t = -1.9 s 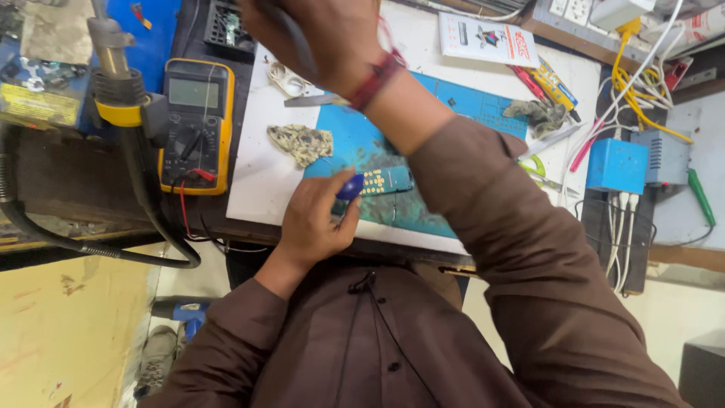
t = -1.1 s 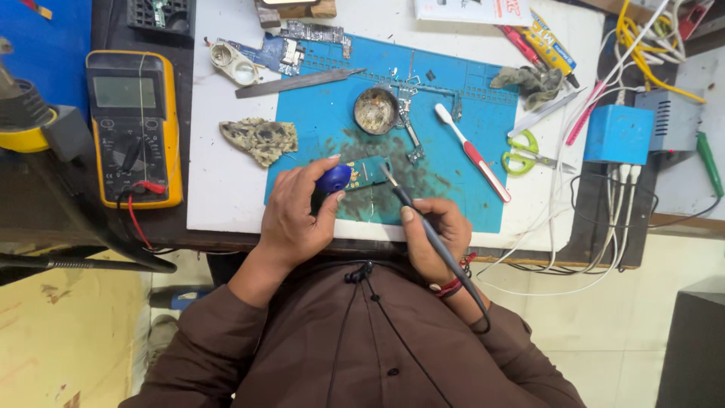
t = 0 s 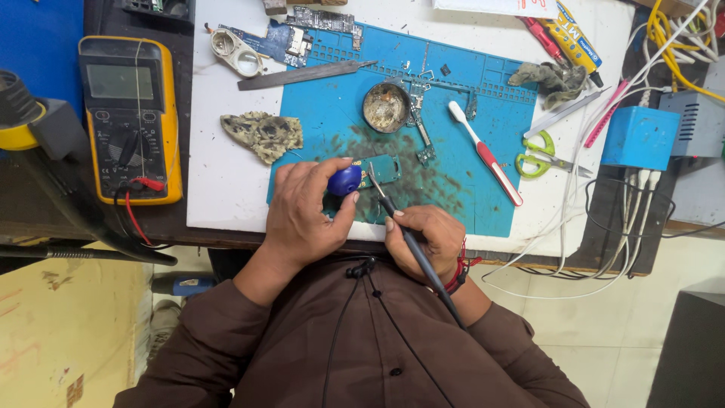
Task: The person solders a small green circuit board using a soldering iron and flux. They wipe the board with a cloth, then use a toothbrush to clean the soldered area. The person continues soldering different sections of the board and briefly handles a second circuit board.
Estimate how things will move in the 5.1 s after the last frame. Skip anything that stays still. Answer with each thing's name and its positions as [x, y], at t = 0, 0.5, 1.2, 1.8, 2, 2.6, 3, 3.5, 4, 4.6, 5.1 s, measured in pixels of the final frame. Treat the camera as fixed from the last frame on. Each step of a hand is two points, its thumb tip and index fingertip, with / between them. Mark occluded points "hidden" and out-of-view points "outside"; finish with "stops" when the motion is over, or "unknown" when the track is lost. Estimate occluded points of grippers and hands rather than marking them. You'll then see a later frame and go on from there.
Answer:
right hand: [389, 219]/[399, 216] [390, 222]/[400, 217] [388, 218]/[397, 213] [396, 222]/[406, 219] [392, 221]/[401, 218] [389, 221]/[399, 217] [389, 221]/[399, 218] [394, 228]/[402, 225] [393, 227]/[400, 225] [394, 229]/[401, 228] [397, 230]/[403, 231]

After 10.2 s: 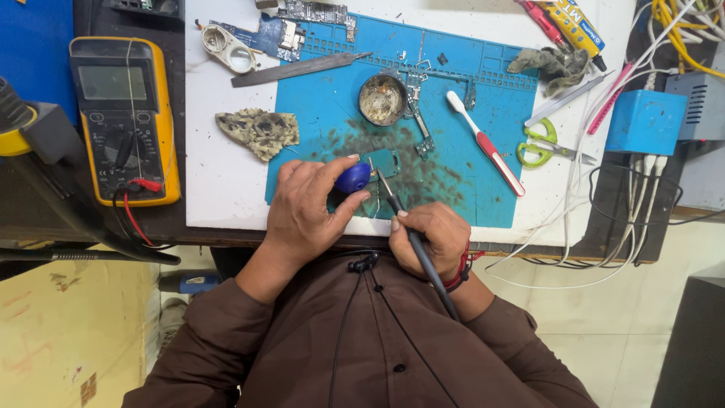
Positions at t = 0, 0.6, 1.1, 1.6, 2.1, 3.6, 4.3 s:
soldering iron: [413, 237] [432, 235] [427, 236] [421, 237] [415, 231] [410, 226] [411, 226]
bottle with blue cap: [353, 177] [316, 152] [290, 131] stops
small green circuit board: [381, 164] [381, 164] [367, 176] [365, 168] [367, 165] stops
left hand: [367, 197]/[354, 158] [337, 172]/[311, 133] [361, 193]/[340, 154] [364, 193]/[345, 161] stops
right hand: [397, 218]/[404, 215] [415, 215]/[426, 210] [407, 212]/[412, 203] [399, 213]/[413, 210] [395, 213]/[407, 209] stops

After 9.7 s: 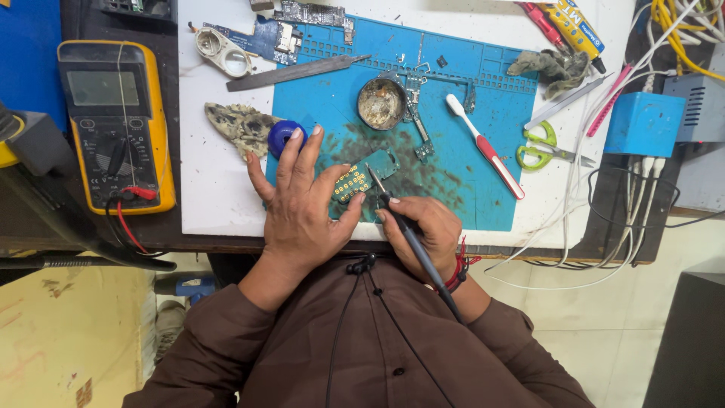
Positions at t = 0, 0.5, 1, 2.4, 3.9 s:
soldering iron: [408, 232] [407, 232] [407, 230] [416, 236] [462, 248]
left hand: [361, 196]/[343, 172] [362, 196]/[344, 172] [362, 195]/[344, 171] [361, 194]/[343, 163] [369, 197]/[363, 174]
right hand: [382, 215]/[396, 204] [374, 212]/[390, 197] [370, 205]/[388, 190] [392, 214]/[406, 203] [419, 202]/[438, 196]

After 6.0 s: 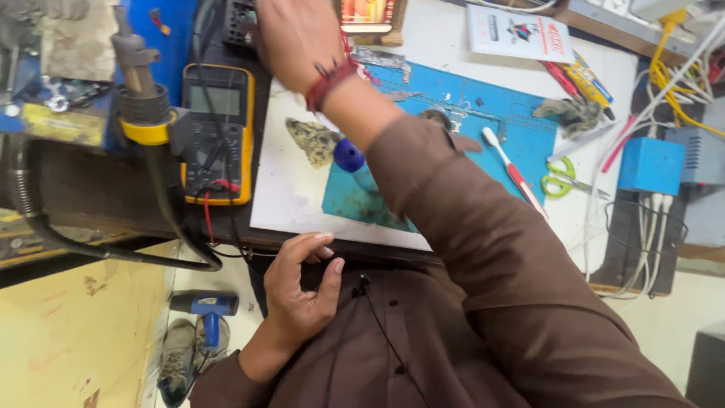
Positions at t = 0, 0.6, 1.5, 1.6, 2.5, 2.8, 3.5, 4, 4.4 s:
soldering iron: [252, 28] outside stops
small green circuit board: hidden [412, 178] [418, 176] [418, 176] [403, 178] [402, 178] [400, 174] [387, 107] [387, 99]
grey cleaning cloth: [570, 114] [550, 109] [444, 229] [435, 237] hidden hidden hidden [487, 148] [462, 149]
round metal flux tin: [435, 118] [435, 118] [435, 118] [435, 118] [435, 118] [435, 118] [426, 119] [505, 101] [505, 101]
L-shaped phone circuit board: [494, 140] [494, 140] [494, 140] [494, 140] [494, 140] [494, 140] [494, 140] [494, 140] [462, 127]
left hand: [339, 259]/[324, 235] [396, 204]/[394, 178] [429, 227]/[428, 220] [426, 223]/[424, 219] [401, 192]/[395, 164] [401, 189]/[394, 162] [399, 188]/[389, 158] [387, 130]/[365, 104] [411, 170]/[400, 138]
right hand: [257, 40]/[260, 9] [532, 123]/[554, 106] [443, 237]/[438, 218] [439, 237]/[434, 226] [422, 184]/[418, 174] [421, 182]/[416, 175] [410, 136]/[448, 99] [458, 140]/[482, 130] [441, 148]/[453, 146]

